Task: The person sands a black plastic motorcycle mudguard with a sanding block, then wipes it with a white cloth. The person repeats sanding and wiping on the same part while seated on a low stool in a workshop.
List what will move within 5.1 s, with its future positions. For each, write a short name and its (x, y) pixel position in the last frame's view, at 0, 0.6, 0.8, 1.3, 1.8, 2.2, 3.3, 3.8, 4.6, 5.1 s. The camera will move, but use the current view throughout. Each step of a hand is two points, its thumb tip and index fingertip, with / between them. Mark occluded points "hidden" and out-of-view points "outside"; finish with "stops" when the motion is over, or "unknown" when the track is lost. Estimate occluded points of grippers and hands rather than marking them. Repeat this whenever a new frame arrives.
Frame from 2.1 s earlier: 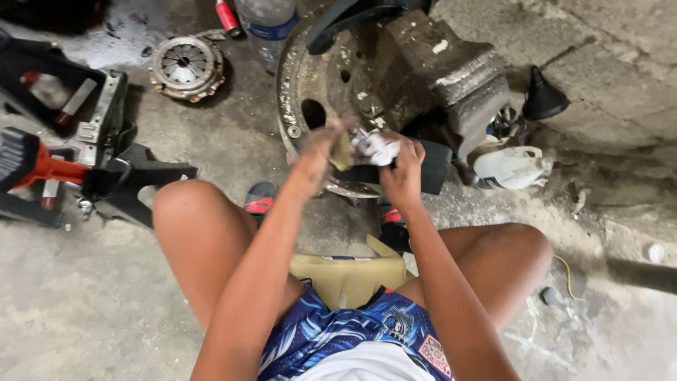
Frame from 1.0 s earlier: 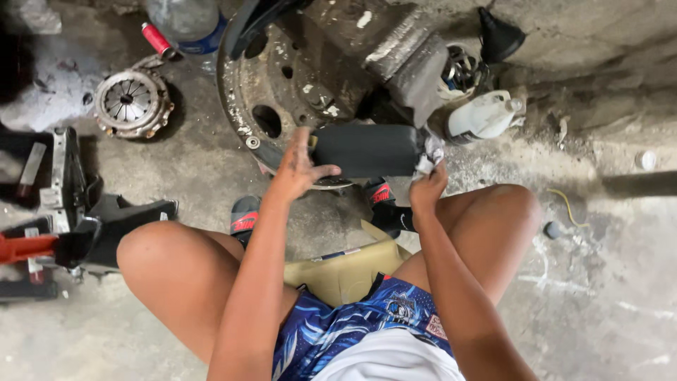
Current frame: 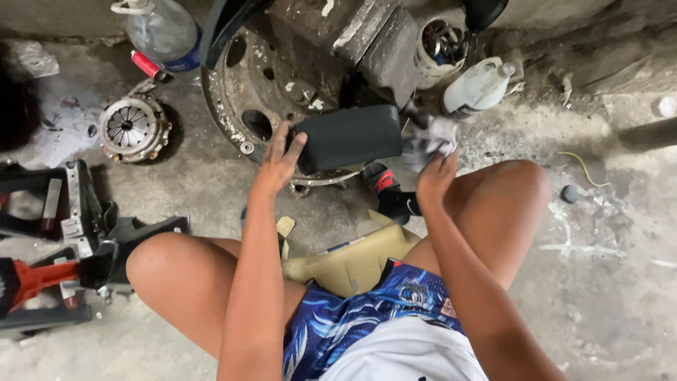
black plastic mudguard: (347, 139) (294, 157) (282, 158) (288, 136) (322, 121) (311, 135) (312, 141) (303, 154) (281, 166) (264, 170)
white cloth: (434, 141) (327, 161) (366, 138) (272, 155) (287, 134) (318, 207) (286, 162) (345, 152) (315, 207) (271, 190)
yellow sanding block with sandpaper: hidden hidden hidden hidden hidden (273, 138) (268, 159) hidden hidden hidden
left hand: (306, 134)/(291, 120) (294, 172)/(264, 138) (279, 174)/(249, 144) (264, 159)/(249, 129) (289, 161)/(277, 117) (287, 151)/(271, 121) (261, 137)/(295, 147) (284, 149)/(273, 148) (267, 177)/(260, 163) (225, 180)/(241, 176)
right hand: (441, 147)/(437, 134) (355, 175)/(344, 148) (365, 151)/(362, 136) (290, 201)/(273, 184) (303, 161)/(290, 140) (334, 208)/(313, 194) (309, 161)/(297, 147) (350, 162)/(338, 147) (328, 224)/(304, 212) (273, 222)/(248, 201)

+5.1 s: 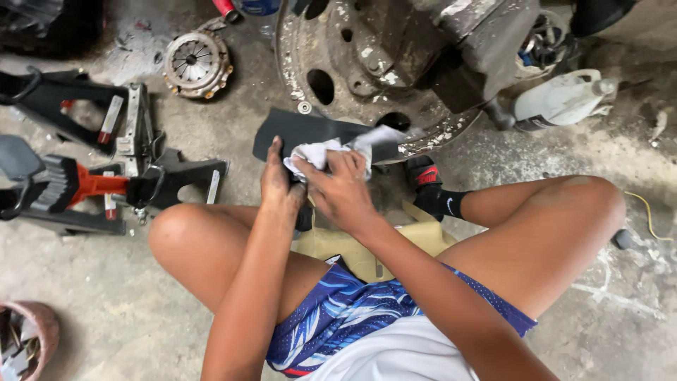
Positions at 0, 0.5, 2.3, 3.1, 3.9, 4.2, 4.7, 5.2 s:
black plastic mudguard: (317, 134) (314, 142) (334, 121) (349, 122) (365, 122) (361, 126) (358, 114) (365, 103)
white cloth: (323, 157) (385, 118) outside outside stops
yellow sanding block with sandpaper: hidden hidden hidden (360, 171) hidden hidden (405, 128) (400, 106)
left hand: (278, 136)/(293, 135) (271, 133)/(285, 130) (296, 108)/(304, 110) (329, 117)/(338, 121) (351, 122)/(353, 123) (351, 122)/(349, 119) (342, 108)/(334, 104) (337, 133)/(341, 73)
right hand: (319, 190)/(301, 163) (389, 120)/(388, 106) outside (365, 160)/(366, 150) (430, 154)/(431, 126) (424, 155)/(422, 124) (412, 156)/(403, 124) (410, 142)/(403, 106)

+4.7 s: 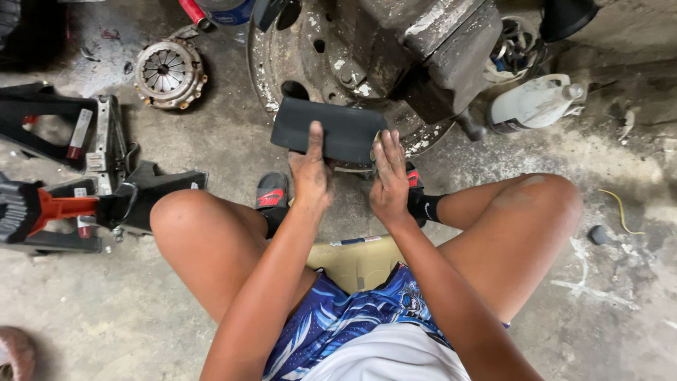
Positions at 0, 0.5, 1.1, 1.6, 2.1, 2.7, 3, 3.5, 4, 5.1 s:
black plastic mudguard: (330, 131) (335, 120) (319, 115) (329, 122) (335, 126) (346, 130) (347, 128) (355, 125) (359, 124) (363, 119)
yellow sanding block with sandpaper: (377, 143) (370, 123) (345, 112) (365, 124) (367, 148) (361, 160) (365, 182) (382, 146) (393, 166) (379, 164)
left hand: (312, 127)/(306, 121) (310, 150)/(310, 92) (295, 144)/(294, 94) (303, 147)/(304, 99) (302, 135)/(321, 99) (334, 119)/(347, 112) (336, 119)/(351, 115) (337, 117)/(350, 105) (335, 108)/(348, 98) (337, 71)/(350, 60)
right hand: (385, 170)/(374, 140) (382, 157)/(372, 124) (363, 153)/(345, 115) (377, 163)/(372, 132) (385, 174)/(368, 145) (374, 187)/(355, 169) (381, 185)/(362, 169) (379, 147)/(393, 134) (385, 163)/(394, 158) (373, 162)/(381, 152)

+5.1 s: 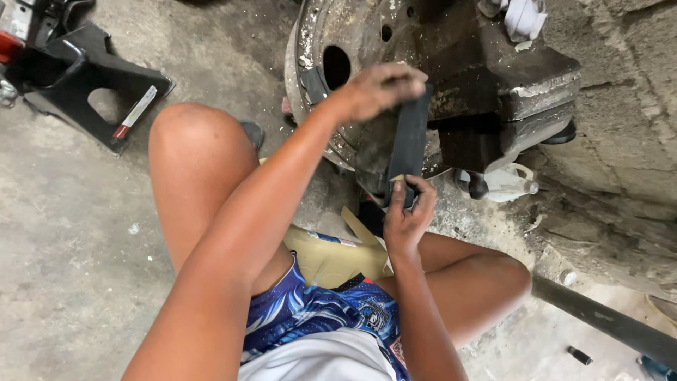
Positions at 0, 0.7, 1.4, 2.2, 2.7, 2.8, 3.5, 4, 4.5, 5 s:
black plastic mudguard: (409, 140) (410, 134) (412, 134) (413, 140) (409, 141) (406, 145) (412, 143) (410, 149) (403, 153) (409, 151)
yellow sanding block with sandpaper: (402, 187) (409, 173) (418, 159) (418, 170) (423, 148) (432, 125) (420, 169) (413, 199) (424, 138) (404, 206)
left hand: (415, 85)/(422, 78) (417, 92)/(419, 76) (420, 94)/(423, 83) (419, 97)/(422, 88) (423, 98)/(422, 86) (423, 97)/(422, 85) (424, 101)/(426, 90) stops
right hand: (398, 183)/(409, 178) (402, 166)/(410, 167) (411, 152)/(419, 156) (410, 163)/(420, 166) (416, 139)/(425, 143) (422, 117)/(431, 120) (413, 158)/(420, 164) (404, 183)/(413, 188) (413, 129)/(423, 135) (396, 189)/(406, 195)

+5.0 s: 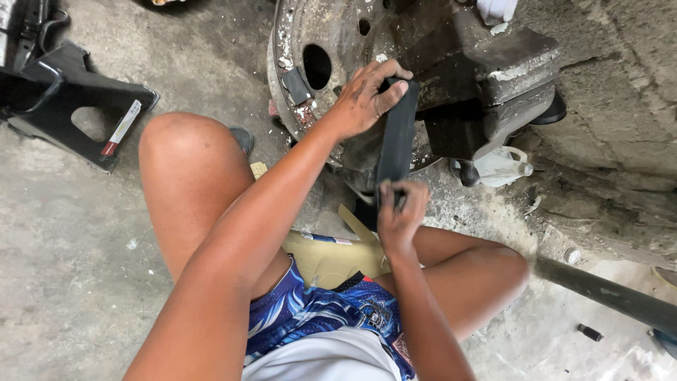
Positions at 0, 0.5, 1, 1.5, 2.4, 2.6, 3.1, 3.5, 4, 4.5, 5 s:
black plastic mudguard: (396, 141) (394, 139) (370, 148) (357, 152) (350, 147) (352, 151) (352, 145) (364, 150) (364, 141) (376, 142) (381, 146)
yellow sanding block with sandpaper: (396, 197) (408, 160) (390, 201) (359, 194) (370, 150) (351, 193) (383, 102) (357, 187) (391, 113) (384, 152) (384, 171)
left hand: (404, 89)/(407, 80) (401, 92)/(403, 81) (366, 95)/(367, 76) (352, 111)/(339, 89) (342, 110)/(333, 81) (339, 113)/(332, 77) (345, 109)/(350, 79) (354, 99)/(357, 87) (368, 98)/(366, 85) (374, 95)/(373, 81) (378, 96)/(374, 82)
right hand: (387, 180)/(397, 185) (397, 151)/(406, 157) (400, 198)/(406, 190) (357, 207)/(362, 198) (334, 197)/(361, 157) (316, 232)/(348, 193) (336, 154)/(371, 108) (315, 232)/(346, 193) (345, 168)/(382, 126) (335, 200)/(374, 161) (336, 222)/(374, 183)

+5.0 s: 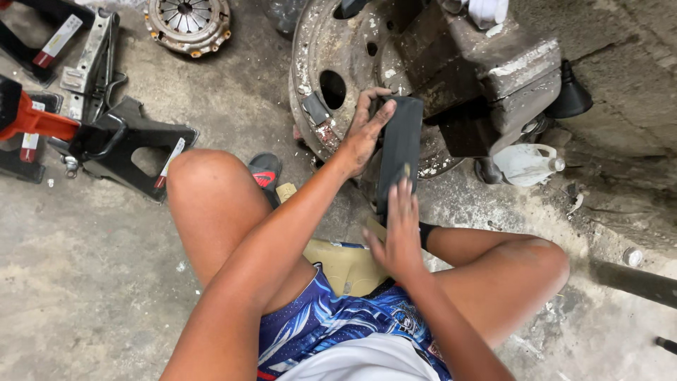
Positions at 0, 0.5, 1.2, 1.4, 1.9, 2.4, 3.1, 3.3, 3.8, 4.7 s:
black plastic mudguard: (400, 151) (391, 143) (409, 146) (401, 137) (403, 146) (388, 129) (410, 113) (387, 101) (403, 155) (405, 169)
yellow sanding block with sandpaper: (405, 175) (409, 99) (414, 173) (415, 113) (402, 182) (402, 155) (402, 112) (399, 132) (392, 177) (415, 134)
left hand: (392, 104)/(388, 93) (383, 94)/(393, 90) (390, 94)/(396, 91) (388, 94)/(395, 89) (384, 95)/(393, 91) (387, 94)/(393, 87) (389, 90)/(396, 88) (387, 90)/(393, 84) (391, 99)/(393, 112) (379, 124)/(365, 112)
right hand: (364, 229)/(396, 187) (370, 162)/(402, 115) (379, 208)/(408, 180) (376, 156)/(416, 119) (366, 221)/(400, 182) (370, 136)/(401, 89) (368, 161)/(401, 118) (369, 107)/(395, 71) (361, 219)/(392, 184) (400, 180)/(414, 141)

